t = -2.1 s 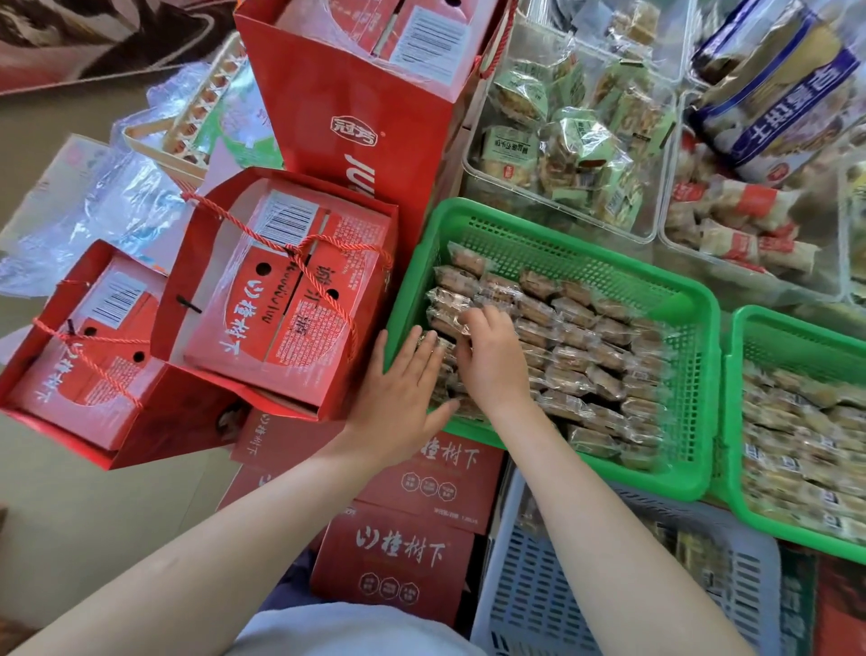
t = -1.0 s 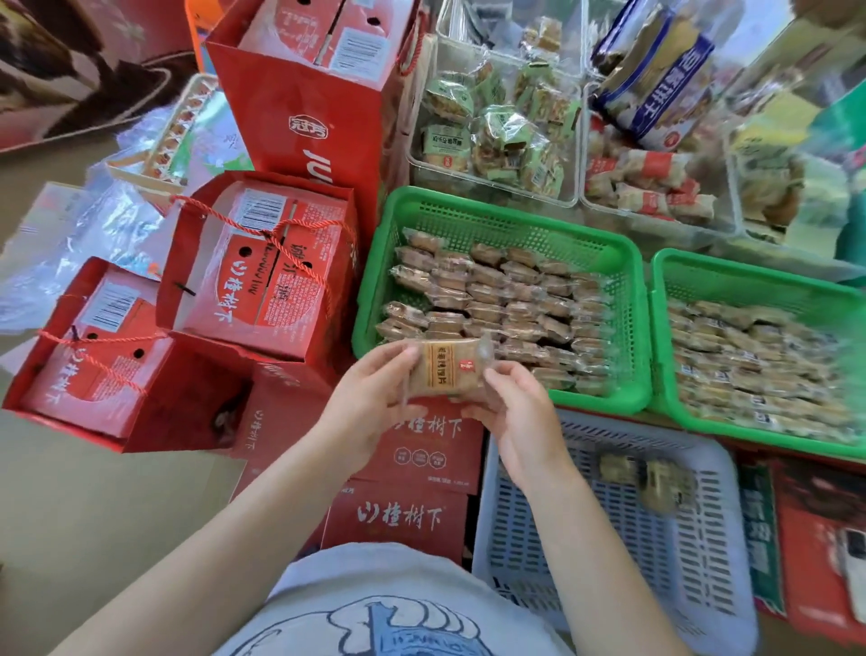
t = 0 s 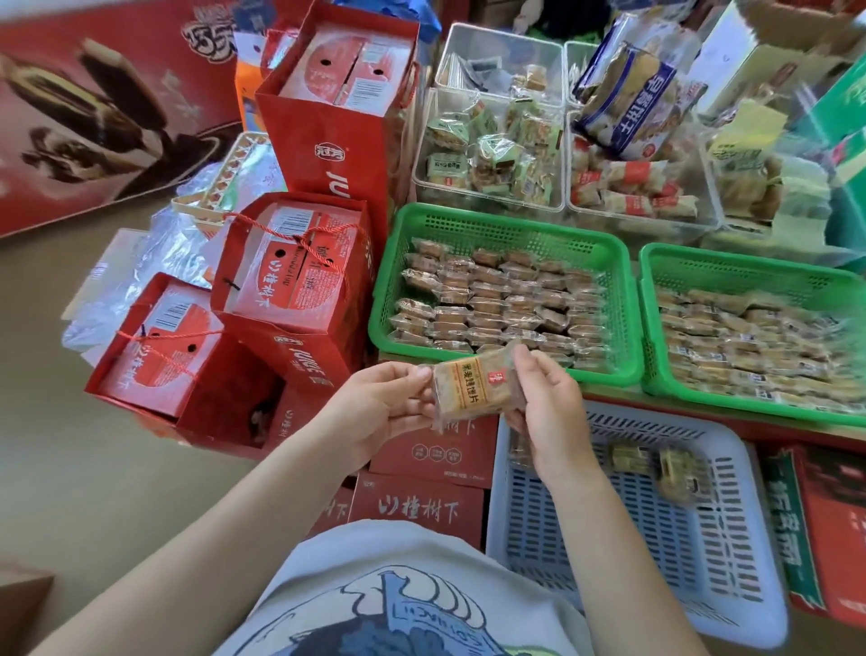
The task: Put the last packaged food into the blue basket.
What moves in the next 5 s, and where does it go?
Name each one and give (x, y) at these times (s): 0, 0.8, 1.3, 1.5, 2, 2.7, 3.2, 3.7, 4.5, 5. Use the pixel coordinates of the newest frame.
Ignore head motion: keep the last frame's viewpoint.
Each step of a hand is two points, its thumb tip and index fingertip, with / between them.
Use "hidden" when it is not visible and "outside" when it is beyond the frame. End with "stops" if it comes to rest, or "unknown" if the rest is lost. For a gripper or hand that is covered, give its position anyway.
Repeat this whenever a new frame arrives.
clear-wrapped brown cracker packet: (476, 384) (470, 370) (467, 361) (462, 361) (451, 358) (445, 325) (425, 274) (416, 286) stops
clear-wrapped brown cracker packet: (421, 280) (421, 280) (421, 280) (421, 280) (421, 280) (421, 280) (421, 280) (421, 280) (425, 256) (460, 320)
left hand: (432, 376)/(432, 385) (431, 363)/(445, 342) (451, 348)/(464, 342) (435, 332)/(462, 341) (414, 343)/(450, 374) (427, 321)/(432, 324) (430, 317)/(412, 309) (424, 311)/(412, 286) (428, 309)/(413, 285) (423, 304)/(428, 297)
right hand: (516, 347)/(495, 374) (513, 350)/(497, 369) (493, 327)/(474, 331) (496, 330)/(463, 347) (487, 335)/(484, 343) (459, 307)/(454, 321) (438, 284)/(445, 265) (431, 284)/(425, 281) (448, 242)/(443, 246) (496, 316)/(484, 324)

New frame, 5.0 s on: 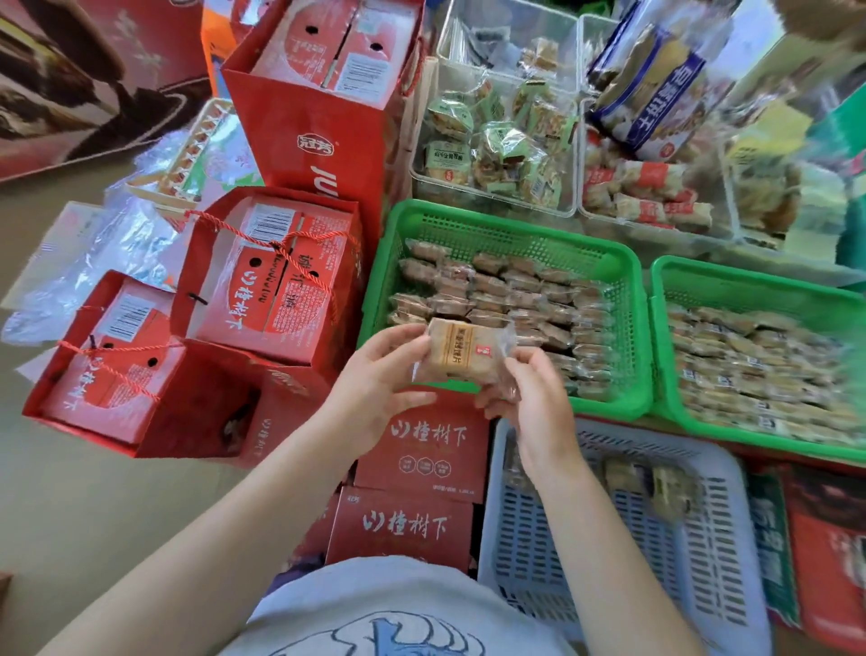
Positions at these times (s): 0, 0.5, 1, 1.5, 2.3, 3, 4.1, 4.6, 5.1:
clear-wrapped brown cracker packet: (464, 352) (481, 431) (479, 428) (486, 405) (486, 417) (472, 427) (454, 414) (442, 284) (412, 283)
left hand: (426, 341)/(431, 329) (446, 437)/(446, 415) (427, 419)/(426, 426) (435, 413)/(425, 418) (445, 416)/(441, 428) (457, 438)/(446, 380) (417, 368)/(438, 408) (410, 346)/(404, 306) (413, 345)/(406, 316)
right hand: (508, 355)/(493, 363) (526, 398)/(491, 414) (529, 404)/(496, 419) (533, 410)/(533, 405) (545, 404)/(534, 425) (498, 414)/(492, 405) (497, 364)/(471, 403) (449, 290)/(458, 281) (424, 293)/(419, 280)

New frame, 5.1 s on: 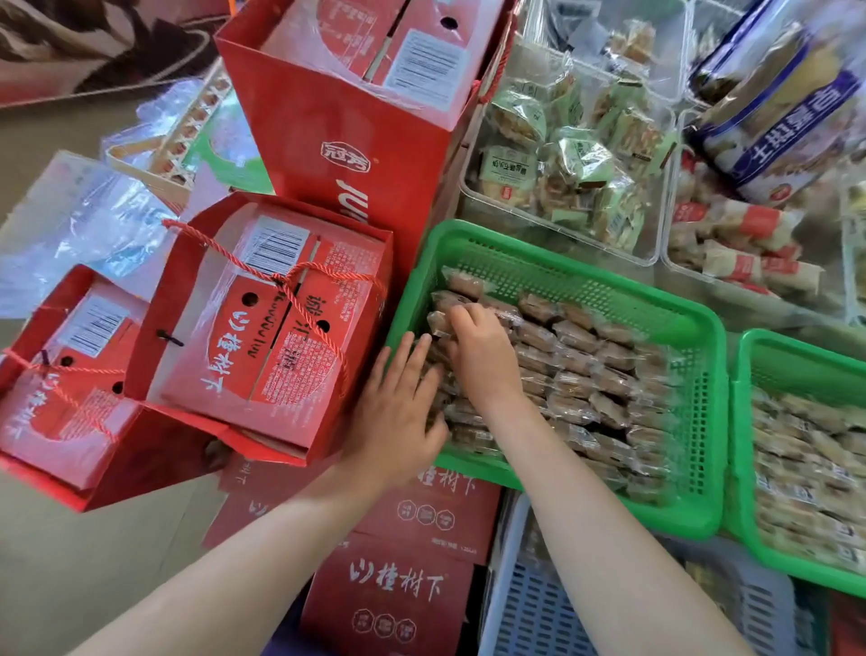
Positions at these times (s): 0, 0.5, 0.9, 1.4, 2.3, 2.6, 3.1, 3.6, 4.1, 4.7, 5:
clear-wrapped brown cracker packet: (449, 302) (452, 307) (454, 295) (507, 414) (521, 643) (526, 644) outside outside outside outside outside
left hand: (437, 412)/(432, 368) (436, 412)/(434, 363) (439, 415)/(433, 366) (455, 398)/(468, 385) outside/(476, 608) outside/(466, 639) outside outside/(514, 655) outside outside/(494, 609) outside
right hand: (457, 341)/(453, 325) (484, 315)/(474, 314) (483, 293)/(471, 286) (562, 429)/(554, 425) (612, 639)/(601, 652) (615, 655)/outside outside outside outside outside/(601, 643) (637, 636)/outside

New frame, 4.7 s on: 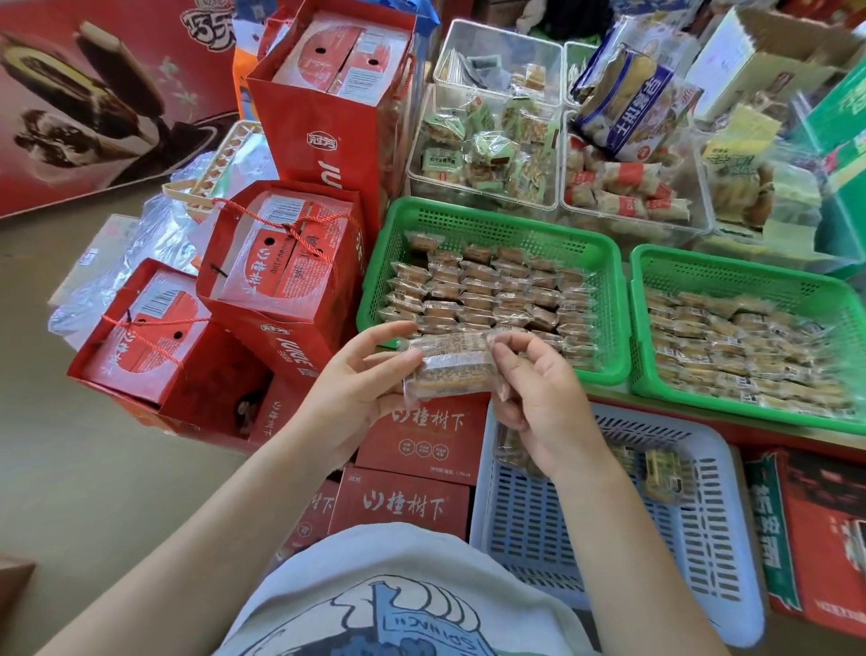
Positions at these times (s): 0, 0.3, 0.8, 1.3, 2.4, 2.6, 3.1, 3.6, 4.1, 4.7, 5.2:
clear-wrapped brown cracker packet: (453, 367) (464, 362) (462, 362) (438, 356) (445, 251) (422, 229) (410, 256) stops
clear-wrapped brown cracker packet: (424, 242) (424, 242) (424, 242) (424, 242) (424, 242) (424, 242) (424, 242) (428, 237) (450, 288) (469, 368) (471, 381)
left hand: (417, 354)/(420, 327) (421, 358)/(419, 357) (422, 353)/(435, 356) (415, 330)/(428, 331) (407, 279)/(398, 253) (417, 297)/(402, 266) (415, 300)/(398, 268) (415, 306)/(398, 274) (392, 264)/(416, 271) (432, 338)/(433, 345) (428, 357)/(430, 367)
right hand: (495, 346)/(487, 346) (510, 345)/(504, 348) (497, 328)/(485, 322) (458, 329)/(458, 353) (454, 255)/(462, 245) (431, 238)/(441, 223) (423, 242)/(426, 241) (441, 227)/(437, 227) (479, 272)/(474, 275) (511, 328)/(491, 356) (525, 347)/(509, 366)

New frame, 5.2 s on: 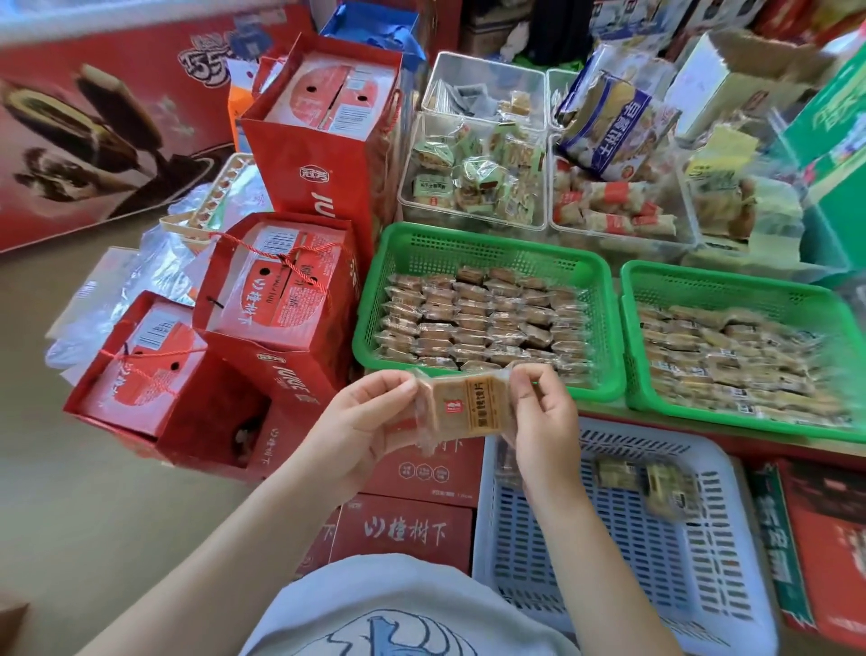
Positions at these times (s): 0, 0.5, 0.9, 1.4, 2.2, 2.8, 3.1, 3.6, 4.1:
clear-wrapped brown cracker packet: (465, 404) (452, 401) (460, 387) (455, 399) (482, 383) (475, 395) (466, 385) (473, 394) (437, 363)
left hand: (421, 383)/(424, 393) (414, 374)/(413, 384) (425, 381)/(422, 394) (416, 376)/(416, 391) (432, 386)/(439, 394) (460, 412)/(439, 386) (434, 390)/(426, 394) (461, 408)/(458, 402) (398, 355)/(408, 358)
right hand: (517, 369)/(502, 388) (505, 388)/(497, 386) (513, 388)/(508, 395) (500, 397)/(505, 401) (537, 372)/(526, 387) (512, 380)/(513, 381) (505, 375)/(509, 378) (493, 381)/(486, 389) (477, 352)/(474, 359)

